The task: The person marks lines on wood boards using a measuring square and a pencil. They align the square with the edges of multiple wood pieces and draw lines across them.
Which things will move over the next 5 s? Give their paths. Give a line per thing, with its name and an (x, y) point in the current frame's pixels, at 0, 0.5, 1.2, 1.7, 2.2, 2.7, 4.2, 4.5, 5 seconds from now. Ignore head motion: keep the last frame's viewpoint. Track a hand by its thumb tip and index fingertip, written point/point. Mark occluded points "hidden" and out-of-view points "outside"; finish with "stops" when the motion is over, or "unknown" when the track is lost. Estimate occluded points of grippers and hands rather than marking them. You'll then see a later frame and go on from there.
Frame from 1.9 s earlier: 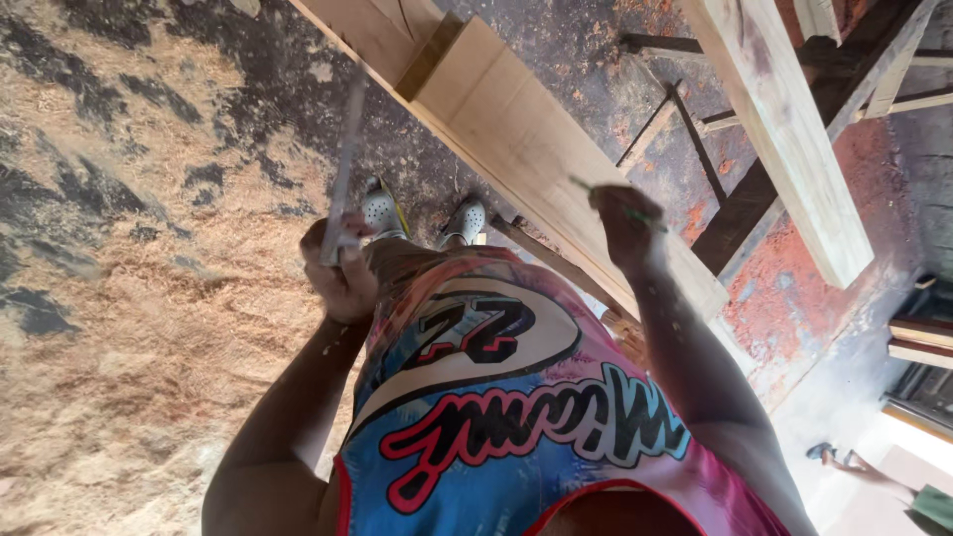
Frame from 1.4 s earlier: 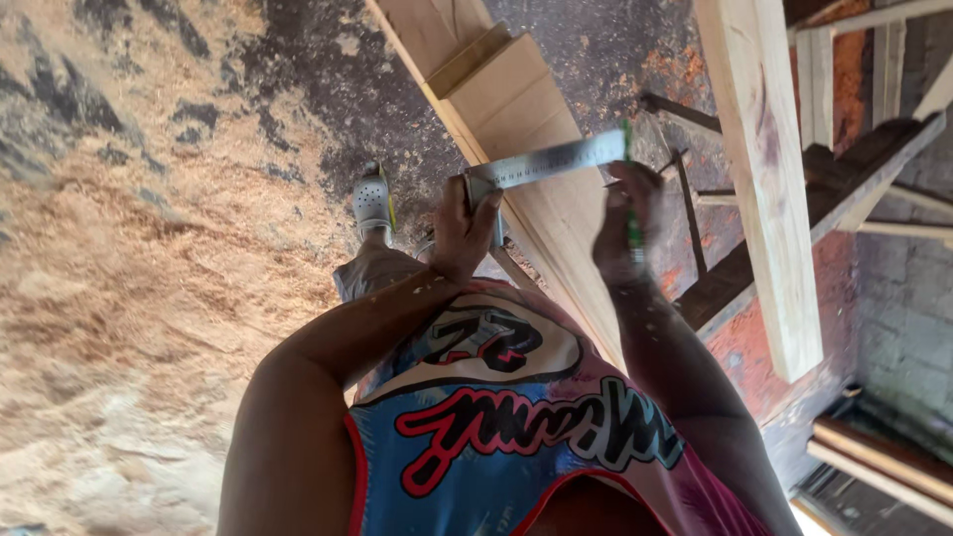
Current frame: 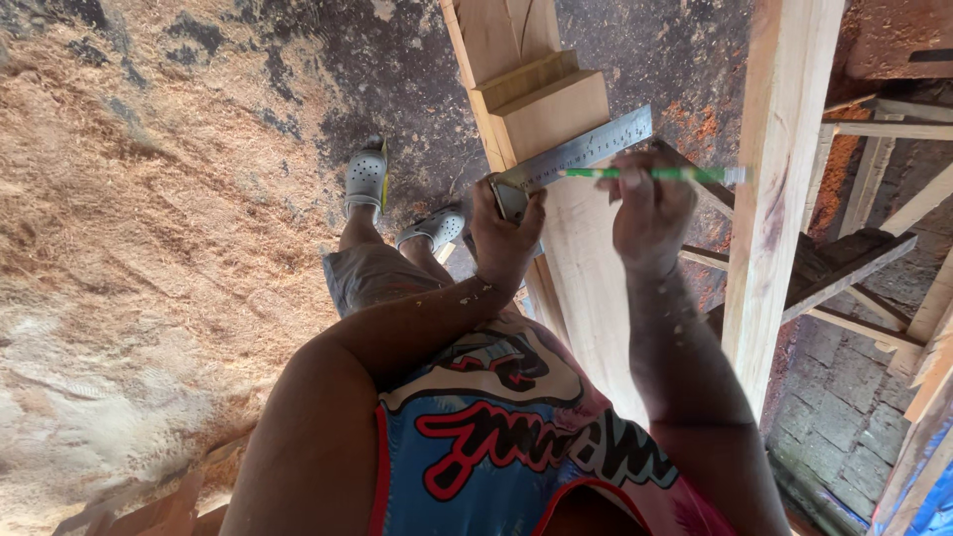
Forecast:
metal try square: (557, 161) (543, 168) (524, 160) (671, 294) (666, 405) (643, 410) (652, 407) stops
green pencil: (652, 174) (592, 121) (651, 80) (691, 342) (616, 431) (610, 422) (617, 424) (628, 474) (651, 439)
left hand: (541, 197)/(512, 185) (535, 198)/(504, 181) (508, 198)/(477, 190) (629, 328)/(658, 290) (615, 429)/(664, 439) (604, 434)/(646, 422) (611, 413)/(636, 428) (606, 416)/(636, 433) (601, 416)/(630, 427)
right hand: (633, 164)/(621, 161) (562, 124)/(560, 129) (622, 74)/(620, 83) (682, 348)/(662, 328) (616, 422)/(608, 415) (610, 415)/(606, 410) (619, 425)/(615, 412) (639, 467)/(627, 452) (662, 438)/(662, 426)

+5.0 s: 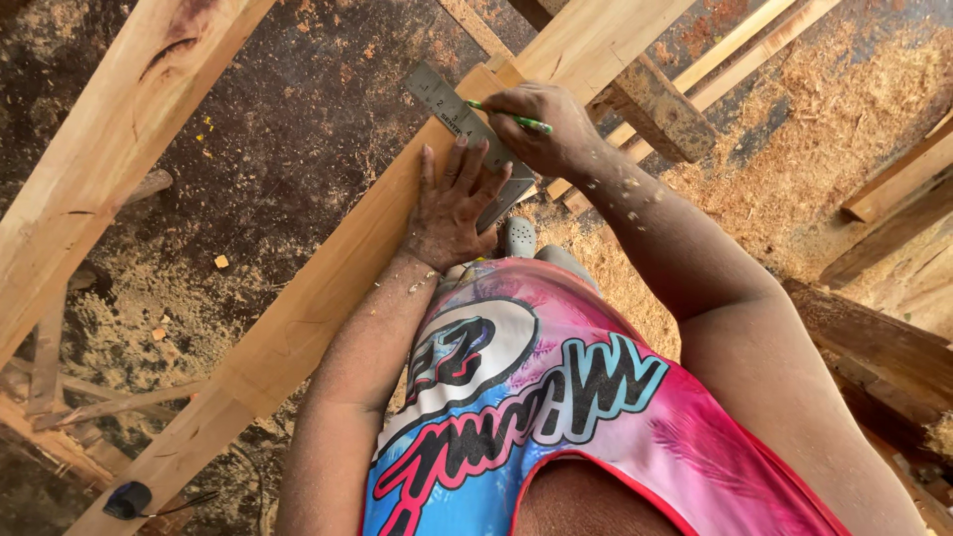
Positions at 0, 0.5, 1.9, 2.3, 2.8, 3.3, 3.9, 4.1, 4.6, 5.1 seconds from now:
metal try square: (465, 122) (477, 126) (322, 224) (400, 208) (205, 413) (304, 470) (316, 353) (322, 350) (310, 366) (305, 368)
green pencil: (514, 118) (590, 158) (563, 186) (662, 56) (524, 154) (408, 250) (268, 331) (254, 385) (268, 394) (262, 387)
short wooden board with tenon ends: (372, 238) (372, 238) (526, 137) (609, 73) (386, 154) (346, 306) (335, 361) stops
left hand: (495, 231)/(507, 163) (502, 224)/(509, 163) (362, 250)/(345, 241) (426, 246)/(419, 238) (252, 403)/(243, 403) (332, 468)/(327, 455) (352, 376)/(358, 367) (354, 367)/(360, 364) (340, 377)/(347, 373) (334, 374)/(344, 374)
right hand: (497, 111)/(487, 102) (561, 155)/(558, 162) (554, 143)/(539, 162) (622, 53)/(627, 58) (509, 167)/(519, 124) (426, 293)/(371, 275) (248, 339)/(262, 329) (265, 391)/(259, 387) (289, 396)/(280, 402) (286, 388)/(276, 393)

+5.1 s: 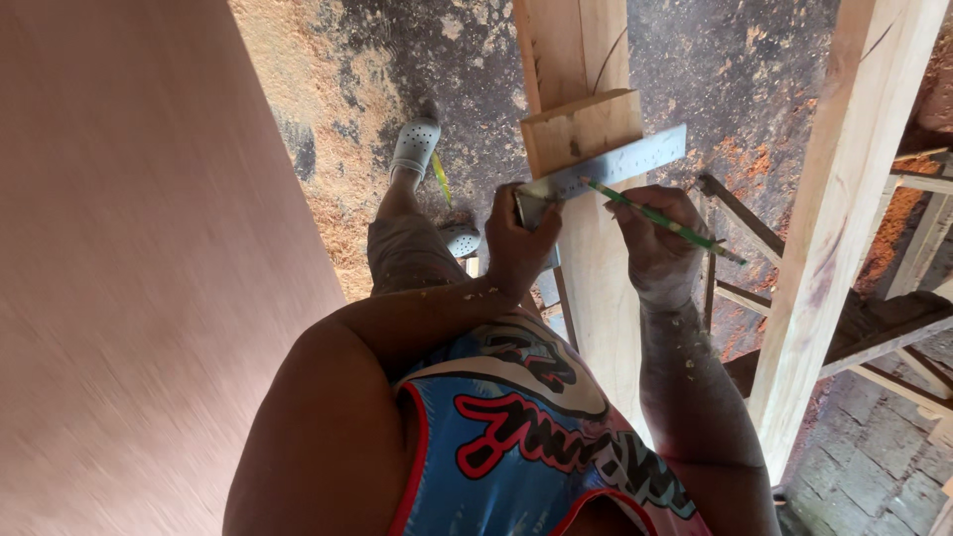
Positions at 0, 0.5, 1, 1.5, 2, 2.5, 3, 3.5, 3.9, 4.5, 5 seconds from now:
metal try square: (588, 171) (591, 181) (562, 194) (554, 200) (549, 188) (568, 151) (749, 430) (630, 473) stops
green pencil: (664, 222) (658, 212) (648, 174) (632, 188) (655, 156) (776, 212) (639, 416) (561, 450) (563, 437) (569, 437) (569, 443)
left hand: (558, 208)/(537, 196) (561, 211)/(539, 199) (561, 214)/(527, 181) (554, 218)/(520, 179) (534, 213)/(493, 173) (512, 187)/(499, 170) (647, 394)/(692, 373) (561, 445)/(594, 447) (562, 428)/(589, 440) stops
right hand: (623, 207)/(632, 197) (611, 200)/(620, 191) (595, 177)/(597, 171) (584, 193)/(583, 186) (608, 161)/(608, 159) (747, 190)/(733, 181) (631, 425)/(636, 391) (562, 439)/(559, 432) (568, 431)/(567, 420) (572, 437)/(570, 421) (573, 440)/(573, 428)

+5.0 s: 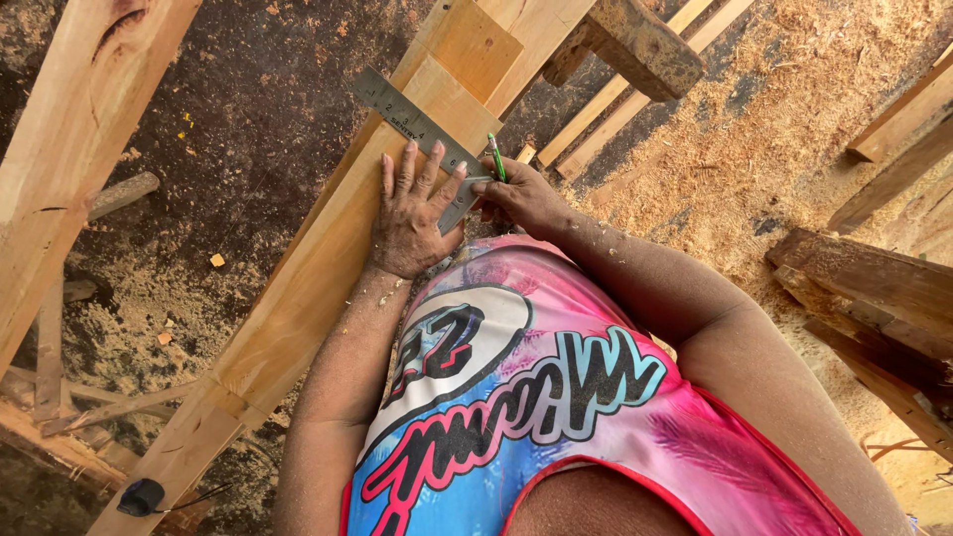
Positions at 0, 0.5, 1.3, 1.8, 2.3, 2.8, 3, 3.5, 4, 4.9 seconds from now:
metal try square: (427, 136) (417, 137) (416, 188) (334, 189) (150, 416) (188, 396) (183, 399) (168, 387) stops
green pencil: (497, 161) (574, 92) (423, 151) (538, 145) (630, 141) (662, 67) (656, 12) (522, 5) outside outside
short wooden board with tenon ends: (343, 241) (343, 241) (343, 241) (343, 241) (343, 241) (343, 241) (343, 241) (365, 192) (350, 153) (350, 152)
left hand: (459, 218)/(463, 164) (455, 227)/(458, 167) (458, 257)/(443, 196) (440, 221)/(422, 176) (222, 378)/(188, 385) (250, 381)/(234, 386) (245, 395)/(245, 387) (265, 357)/(245, 370) (254, 319)/(228, 335) (249, 325)/(230, 337)
right hand: (477, 184)/(471, 181) (533, 99)/(525, 128) (402, 165)/(392, 160) (593, 103)/(594, 103) (607, 130)/(593, 127) (644, 87)/(637, 78) (621, 25)/(619, 20) (509, 17)/(523, 19) outside outside

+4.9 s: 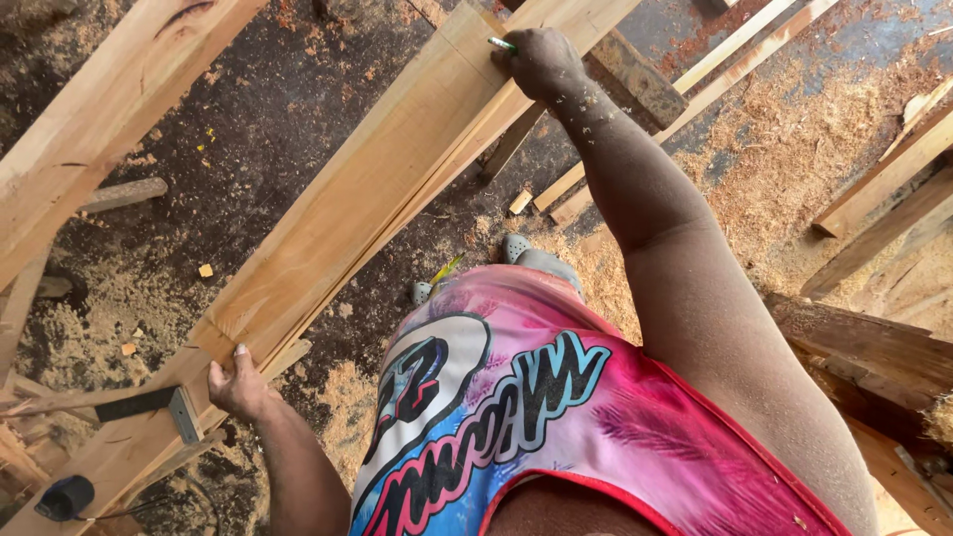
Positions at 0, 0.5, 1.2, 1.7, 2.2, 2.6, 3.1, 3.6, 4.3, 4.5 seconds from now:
green pencil: (503, 45) (501, 42) (501, 44) (503, 46) (505, 46) (506, 46) (508, 23) outside outside outside
short wooden board with tenon ends: (362, 191) (363, 190) (362, 191) (357, 191) (357, 192) (355, 192) (351, 182) (355, 163) (337, 163) (334, 174)
left hand: (238, 347)/(216, 357) (241, 349)/(224, 354) (245, 352)/(226, 360) (242, 352)/(221, 361) (245, 357)/(224, 366) (243, 355)/(229, 359) (241, 343)/(225, 344) (279, 330)/(235, 321) (286, 298)/(261, 296) (283, 301)/(255, 300)
right hand: (496, 52)/(505, 55) (494, 51)/(503, 49) (493, 53)/(500, 49) (496, 54)/(502, 48) (496, 57)/(503, 49) (497, 56)/(504, 50) (500, 38)/(511, 43) outside outside outside

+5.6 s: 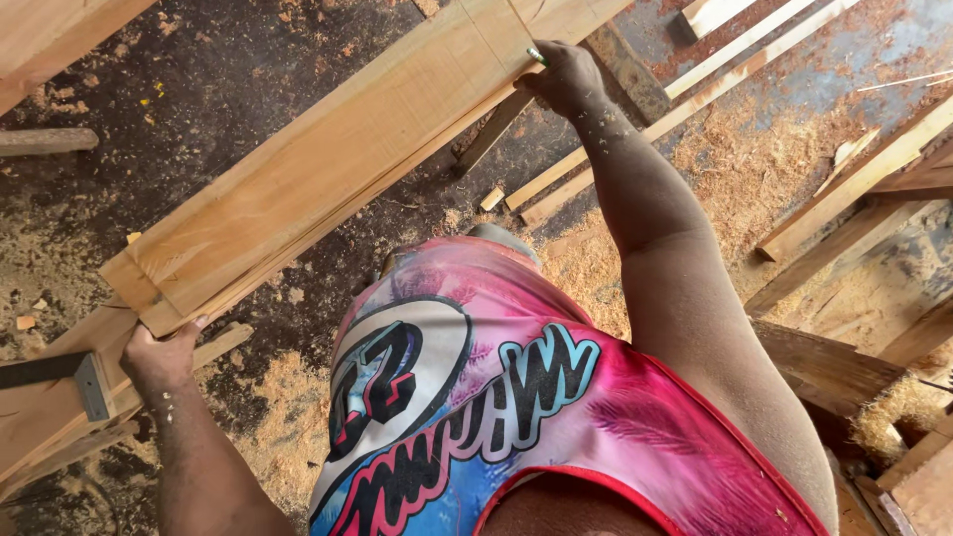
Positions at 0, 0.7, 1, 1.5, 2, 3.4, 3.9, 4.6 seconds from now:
metal try square: (63, 369) (63, 369) (63, 369) (63, 369) (63, 369) (62, 346) (24, 385) (435, 190)
green pencil: (536, 57) (537, 53) (543, 52) (542, 60) (567, 31) (657, 45) (637, 107) (613, 178)
short wooden board with tenon ends: (335, 156) (339, 160) (340, 160) (345, 160) (347, 141) (383, 155) stops
left hand: (202, 321)/(170, 317) (208, 326)/(180, 331) (210, 331)/(182, 333) (212, 328)/(182, 330) (225, 287)/(199, 276) (184, 318)/(148, 312) (142, 349)/(133, 356) (416, 216)/(399, 208)
right hand: (519, 84)/(523, 53) (524, 82)/(524, 57) (528, 84)/(529, 61) (529, 88)/(528, 63) (545, 62)/(554, 38) (622, 80)/(626, 62) (624, 200)/(629, 214) (624, 201)/(610, 191)

